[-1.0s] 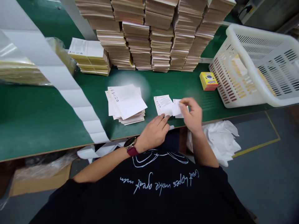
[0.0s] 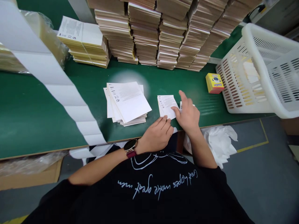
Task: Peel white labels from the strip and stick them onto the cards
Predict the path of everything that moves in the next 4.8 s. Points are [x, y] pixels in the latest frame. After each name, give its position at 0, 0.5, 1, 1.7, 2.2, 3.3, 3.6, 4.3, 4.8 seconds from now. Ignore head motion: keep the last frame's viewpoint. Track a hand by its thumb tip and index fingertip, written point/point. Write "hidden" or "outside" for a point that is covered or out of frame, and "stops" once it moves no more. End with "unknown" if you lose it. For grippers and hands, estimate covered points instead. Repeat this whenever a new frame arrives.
white label backing strip: [175, 130] [174, 133] [161, 140] [128, 157] [129, 151] [126, 139] [128, 135] [130, 135] [131, 136]
white printed card: [182, 107] [191, 125] [168, 114] [168, 114] [168, 114] [168, 114] [168, 114] hidden hidden
white printed card: [132, 101] [132, 101] [132, 101] [132, 101] [132, 101] [132, 101] [132, 101] [129, 103] [139, 100]
white sticky label: hidden hidden hidden [117, 168] [118, 157] [137, 117] [128, 109] [131, 110] [138, 108]
left hand: [169, 132]/[170, 128] [168, 134]/[169, 133] [159, 135]/[153, 146] [125, 155]/[130, 159] [129, 150]/[126, 152] [116, 138]/[121, 137] [119, 134]/[126, 134] [120, 133]/[128, 133] [121, 132]/[127, 133]
right hand: [175, 105]/[180, 93] [195, 133]/[192, 123] [171, 147]/[176, 128] [140, 151]/[136, 149] [137, 145]/[132, 141] [152, 106]/[156, 108] [136, 98]/[141, 100] [136, 101]/[143, 100] [147, 97]/[144, 93]

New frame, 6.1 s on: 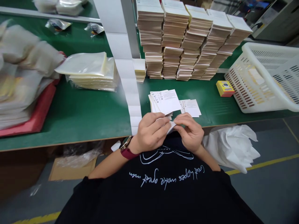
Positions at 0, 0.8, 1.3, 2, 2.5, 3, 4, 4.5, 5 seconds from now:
white printed card: [170, 101] [170, 101] [171, 102] [191, 109] [191, 109] [191, 109] hidden hidden hidden
white printed card: hidden hidden hidden [168, 102] [168, 102] [168, 102] [169, 103] [169, 101] [189, 108]
white sticky label: [172, 124] [171, 104] [173, 106] [192, 114] [192, 114] [192, 114] hidden hidden hidden
white sticky label: hidden hidden hidden hidden [172, 124] [197, 108] [173, 107] [172, 106] [190, 113]
left hand: [165, 128]/[173, 126] [163, 121]/[166, 121] [163, 121]/[166, 121] [162, 119]/[164, 124] [165, 128]/[170, 127] [162, 124]/[165, 122] stops
right hand: [175, 127]/[174, 124] [174, 100]/[173, 100] [176, 98]/[176, 99] [184, 120]/[189, 107] [176, 126]/[175, 122] [203, 105]/[202, 106] [175, 97]/[177, 98] [171, 100]/[173, 101] [194, 107]/[199, 105]

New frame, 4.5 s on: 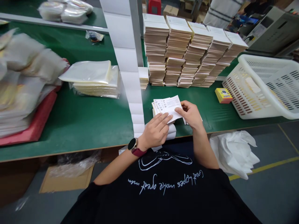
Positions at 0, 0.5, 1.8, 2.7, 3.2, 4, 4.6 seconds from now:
white label backing strip: [171, 131] [171, 131] [186, 170] [193, 135] [164, 138] [164, 139] [175, 134]
white printed card: [173, 108] [191, 114] stops
white sticky label: [176, 113] [191, 118] [193, 119] [193, 119] [193, 119] hidden hidden
white sticky label: hidden hidden hidden [205, 109] [173, 115] [191, 116] [203, 110]
white sticky label: hidden hidden hidden hidden hidden [168, 139] [185, 126]
left hand: [166, 130]/[169, 129] [165, 130]/[169, 129] [183, 164]/[182, 164] [192, 135]/[191, 134] [168, 139]/[168, 136] [169, 141]/[165, 139] [170, 139]/[161, 140]
right hand: [175, 107]/[176, 108] [195, 113]/[201, 111] [190, 165]/[187, 159] [197, 137]/[207, 116] [170, 138]/[180, 121] [181, 131]/[196, 120] [193, 124]/[211, 114]

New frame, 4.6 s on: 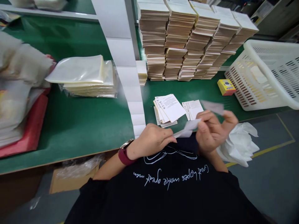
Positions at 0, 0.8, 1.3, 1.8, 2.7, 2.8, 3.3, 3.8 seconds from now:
white label backing strip: [181, 134] [171, 128] stops
white printed card: [172, 108] [172, 108] [173, 107] [179, 105] [191, 101] [191, 101] [191, 101] hidden
white printed card: hidden hidden hidden [169, 106] [169, 106] [169, 106] [169, 106] [175, 106]
white sticky label: [213, 108] [173, 85] [181, 79] [195, 75] [175, 111] [173, 111] [171, 112] [176, 111]
white sticky label: [192, 125] [174, 111] [176, 112] [180, 111] hidden hidden hidden hidden
left hand: [177, 139]/[167, 140] [162, 128]/[167, 128] stops
right hand: [200, 123]/[222, 112] [178, 105]/[179, 88] [177, 102]/[185, 83] [186, 103]/[195, 85] [178, 105]/[179, 108] [176, 106]/[176, 110] [171, 108]/[174, 106] [178, 105]/[180, 108]

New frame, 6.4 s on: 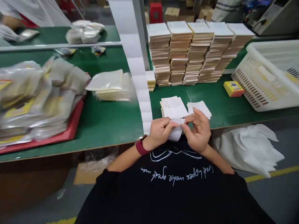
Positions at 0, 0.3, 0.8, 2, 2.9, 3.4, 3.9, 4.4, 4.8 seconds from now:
white label backing strip: [176, 129] [181, 131] [174, 126] [174, 127] [175, 126] [175, 127] [173, 127] [170, 125] [176, 126]
white printed card: [177, 107] [177, 107] [177, 107] [189, 103] [190, 98] [190, 98] hidden hidden hidden
white printed card: hidden hidden hidden [173, 105] [173, 105] [173, 105] [183, 104] [194, 107] [194, 107]
white sticky label: [189, 98] [209, 88] [179, 86] [206, 77] [176, 106] [174, 109] [181, 108] [194, 112] [194, 112]
white sticky label: [179, 122] [195, 122] [179, 110] [191, 109] hidden hidden hidden hidden hidden
left hand: [180, 124]/[167, 132] [178, 130]/[169, 134] [168, 124]/[172, 124] [168, 124]/[171, 125] [169, 125]/[172, 126] [169, 125]/[173, 125] [168, 125]/[172, 126] [167, 121]/[170, 126] [171, 127]/[178, 124]
right hand: [183, 125]/[194, 109] [201, 111]/[215, 98] [182, 106]/[186, 93] [196, 104]/[208, 85] [183, 105]/[184, 107] [180, 108]/[180, 108] [189, 103]/[192, 105] [187, 120]/[190, 108] [181, 125]/[179, 125]

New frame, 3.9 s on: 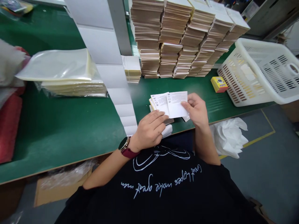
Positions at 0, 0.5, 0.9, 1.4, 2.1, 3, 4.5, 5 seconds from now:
white printed card: [178, 105] [192, 109] stops
white sticky label: [178, 110] [196, 116] [196, 116] [196, 116] [196, 116] hidden hidden hidden
white sticky label: hidden hidden [175, 122] [191, 96] [189, 104] [189, 92] [167, 86] [165, 87]
white sticky label: hidden hidden hidden hidden [172, 127] [168, 124] [168, 109] [169, 110]
left hand: [160, 129]/[166, 129] [162, 127]/[165, 132] [166, 133]/[175, 130] [164, 125]/[163, 133] [165, 128]/[160, 136] [167, 126]/[156, 136] [165, 128]/[163, 129] [164, 127]/[162, 128]
right hand: [182, 102]/[185, 103] [181, 122]/[185, 108] [178, 130]/[177, 132] [175, 131]/[194, 107] [176, 129]/[196, 121] [175, 124]/[194, 103] [172, 107]/[172, 88] [172, 107]/[171, 88]

